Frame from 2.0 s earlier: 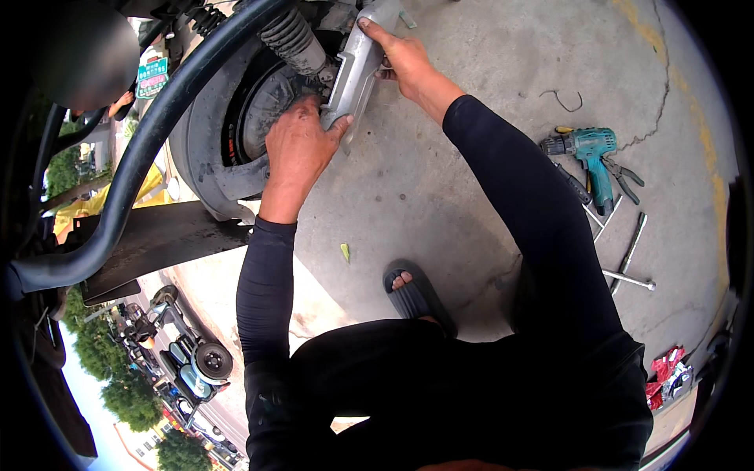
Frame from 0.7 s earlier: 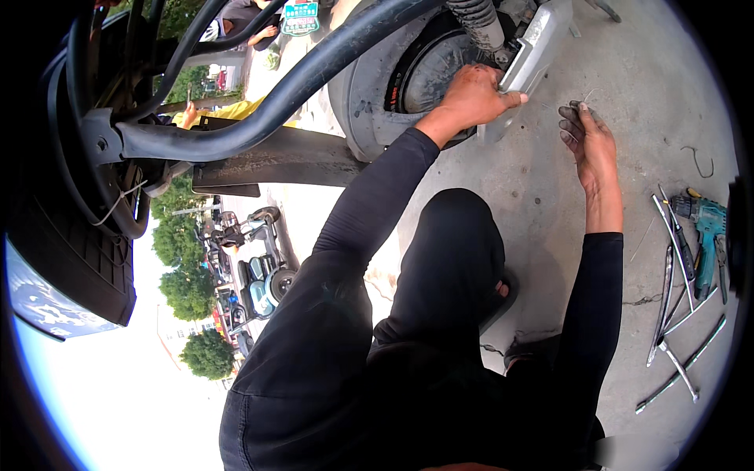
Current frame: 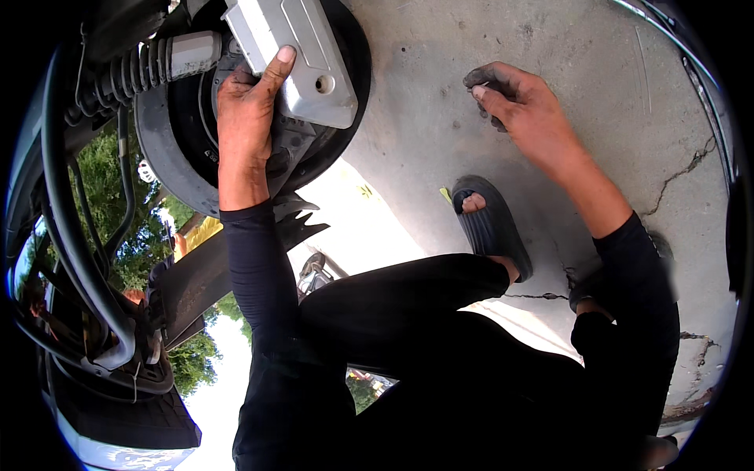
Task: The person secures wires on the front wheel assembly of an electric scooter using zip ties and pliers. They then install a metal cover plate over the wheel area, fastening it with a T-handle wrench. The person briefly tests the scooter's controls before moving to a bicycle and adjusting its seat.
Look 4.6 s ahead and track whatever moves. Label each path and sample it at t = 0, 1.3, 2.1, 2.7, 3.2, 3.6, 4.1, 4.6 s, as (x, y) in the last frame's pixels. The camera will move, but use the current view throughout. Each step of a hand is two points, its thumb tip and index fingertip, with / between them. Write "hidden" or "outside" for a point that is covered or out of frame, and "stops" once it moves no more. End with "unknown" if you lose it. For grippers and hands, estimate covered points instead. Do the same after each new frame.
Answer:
silver metal cover plate: (297, 53) (289, 78) (274, 80) (274, 79) (271, 77) (263, 78) (319, 80) (293, 82)
left hand: (289, 50)/(285, 49) (255, 69)/(259, 54) (255, 87)/(237, 70) (258, 87)/(239, 71) (261, 86)/(241, 69) (248, 90)/(231, 72) (277, 80)/(274, 66) (284, 84)/(265, 64)
right hand: (478, 91)/(471, 88) (323, 102)/(349, 76) (314, 107)/(332, 84) (314, 108)/(333, 85) (313, 106)/(330, 81) (311, 114)/(331, 84) (357, 99)/(365, 77) (334, 108)/(351, 76)

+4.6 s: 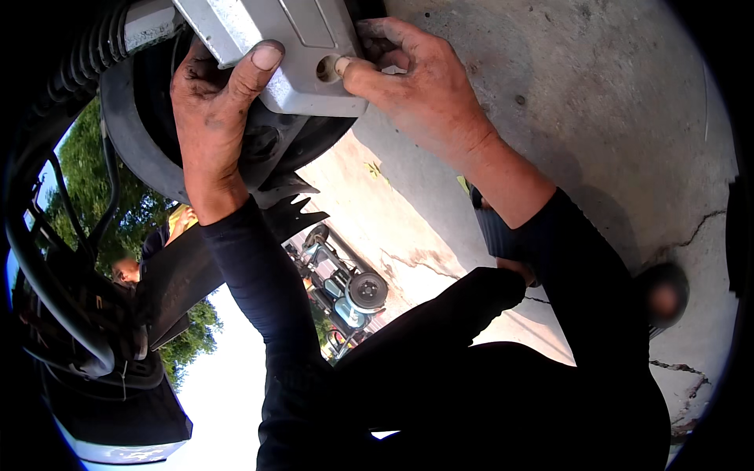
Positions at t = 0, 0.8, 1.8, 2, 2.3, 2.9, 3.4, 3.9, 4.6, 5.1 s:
silver metal cover plate: (286, 45) (255, 34) (258, 1) (268, 1) (269, 17) outside (282, 11) outside (274, 11) outside
left hand: (270, 45)/(251, 23) (241, 36)/(220, 22) (273, 19)/(266, 9) (278, 11)/(267, 4) (283, 24)/(274, 9) (306, 21)/(280, 2) (279, 8)/outside (272, 17)/(268, 9) (285, 16)/(271, 7) (279, 14)/(271, 1)
right hand: (340, 78)/(364, 40) (312, 74)/(342, 40) (324, 64)/(333, 48) (327, 61)/(337, 48) (333, 63)/(345, 50) (342, 50)/(346, 32) (330, 43)/(346, 23) (323, 59)/(350, 51) (333, 54)/(353, 41) (398, 39)/(417, 38)

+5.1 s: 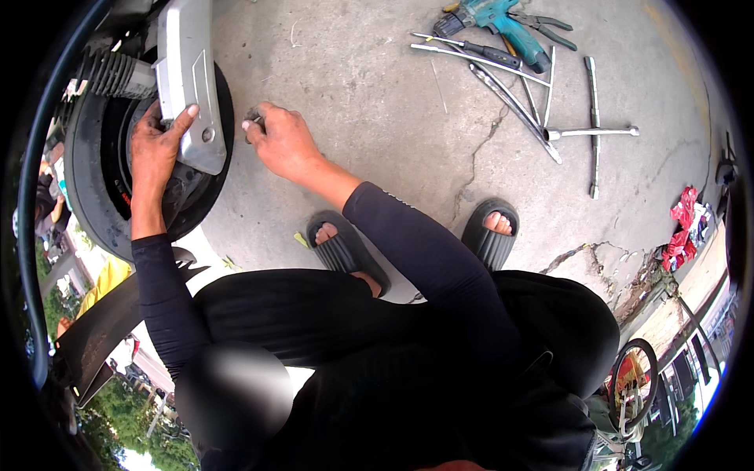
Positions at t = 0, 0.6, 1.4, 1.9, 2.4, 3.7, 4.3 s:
silver metal cover plate: (191, 80) (192, 90) (191, 80) (191, 96) (191, 99) (190, 101) (191, 82)
T-handle socket wrench: (489, 61) (484, 62) (480, 75) (466, 57) (345, 140) (314, 150) (323, 134)
left hand: (195, 105)/(183, 97) (198, 101)/(180, 92) (194, 103)/(180, 92) (197, 107)/(178, 97) (197, 106)/(179, 97) (199, 106)/(173, 99) (196, 110)/(190, 78)
right hand: (250, 125)/(259, 124) (538, 79)/(538, 75) (533, 88)/(533, 80) (515, 129)/(504, 102) (424, 192)/(406, 157) (390, 155)/(357, 134) (382, 127)/(369, 135)

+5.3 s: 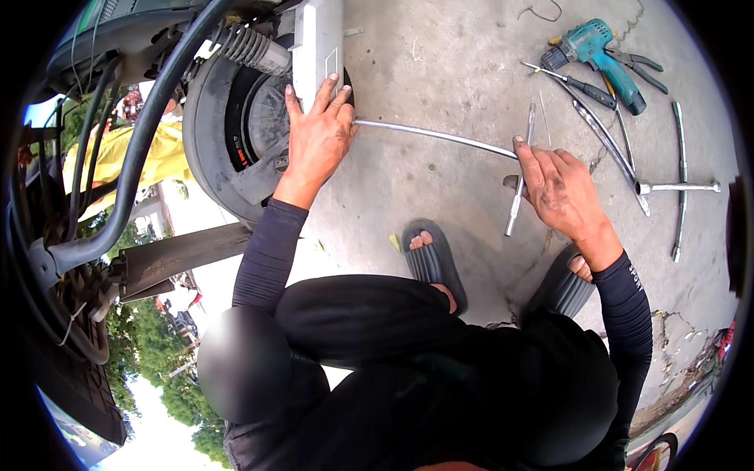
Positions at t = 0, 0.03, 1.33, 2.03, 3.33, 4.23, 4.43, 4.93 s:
silver metal cover plate: (318, 57) (317, 56) (318, 47) (319, 51) (302, 59) (300, 42) (312, 41) (323, 49)
T-handle socket wrench: (445, 137) (445, 136) (450, 153) (432, 144) (439, 138) (440, 141) stops
left hand: (351, 123)/(345, 112) (351, 123)/(345, 112) (342, 124)/(341, 108) (344, 125)/(343, 112) (327, 65)/(338, 47) (348, 129)/(334, 94) (352, 134)/(338, 97) (364, 123)/(346, 117)
right hand: (526, 172)/(522, 141) (522, 168)/(521, 147) (511, 174)/(517, 179) (487, 175)/(475, 154) (485, 123)/(468, 145) stops

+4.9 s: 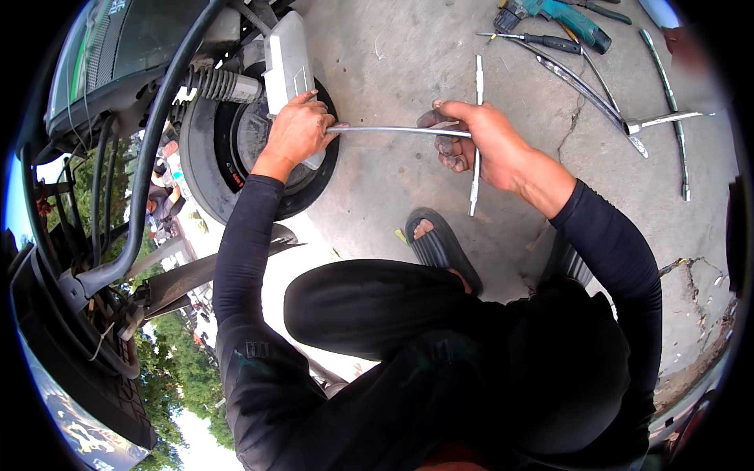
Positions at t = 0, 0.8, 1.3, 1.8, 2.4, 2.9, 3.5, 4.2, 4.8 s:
T-handle socket wrench: (406, 130) (406, 125) (406, 124) (410, 109) (402, 118) (407, 112) (397, 117) (396, 119) (399, 124)
left hand: (342, 129)/(325, 127) (342, 115)/(324, 125) (339, 112)/(323, 121) (345, 114)/(329, 123) (342, 114)/(328, 125) (343, 112)/(328, 122) (342, 113)/(329, 124) (338, 113)/(327, 121) (336, 110)/(326, 122)
right hand: (439, 104)/(427, 127) (481, 141)/(488, 128) (465, 114)/(489, 131) (474, 82)/(482, 123) (468, 111)/(483, 115) (471, 68)/(475, 119) (448, 132)/(447, 103) (443, 126)/(456, 124) (446, 123)/(442, 120)

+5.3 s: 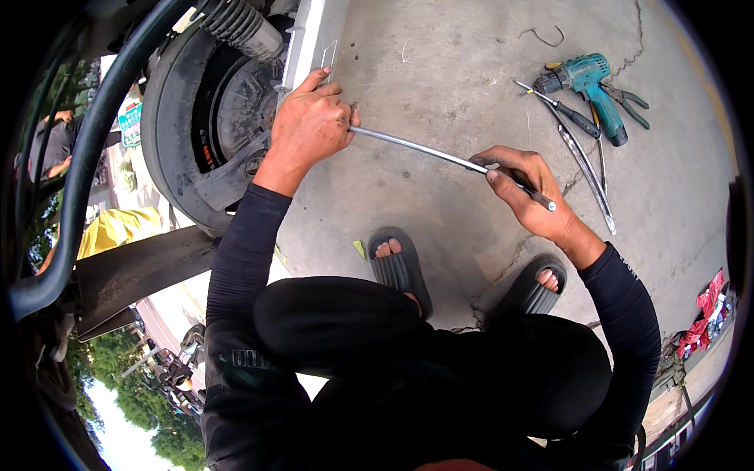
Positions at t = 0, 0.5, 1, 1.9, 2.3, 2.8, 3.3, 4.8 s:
silver metal cover plate: (316, 45) (310, 34) (315, 32) (311, 40) (305, 78) stops
T-handle socket wrench: (430, 151) (422, 151) (424, 152) (479, 158) (527, 186) (517, 192) (508, 192) (573, 151)
scooter wheel with black tire: (239, 120) (239, 120) (239, 120) (239, 120) (239, 120) (246, 119) (233, 125) (164, 127)
left hand: (349, 112)/(338, 115) (345, 118)/(333, 117) (350, 105)/(337, 110) (345, 149)/(351, 100) (318, 246)/(310, 216) (282, 174)/(278, 180) (281, 191)/(275, 184) (488, 360)/(498, 305)
right hand: (495, 177)/(479, 173) (484, 174)/(475, 165) (486, 170)/(469, 169) (539, 190)/(528, 183) (560, 239)/(559, 219) (545, 264)/(548, 232) (539, 262)/(542, 228) (644, 261)/(649, 264)

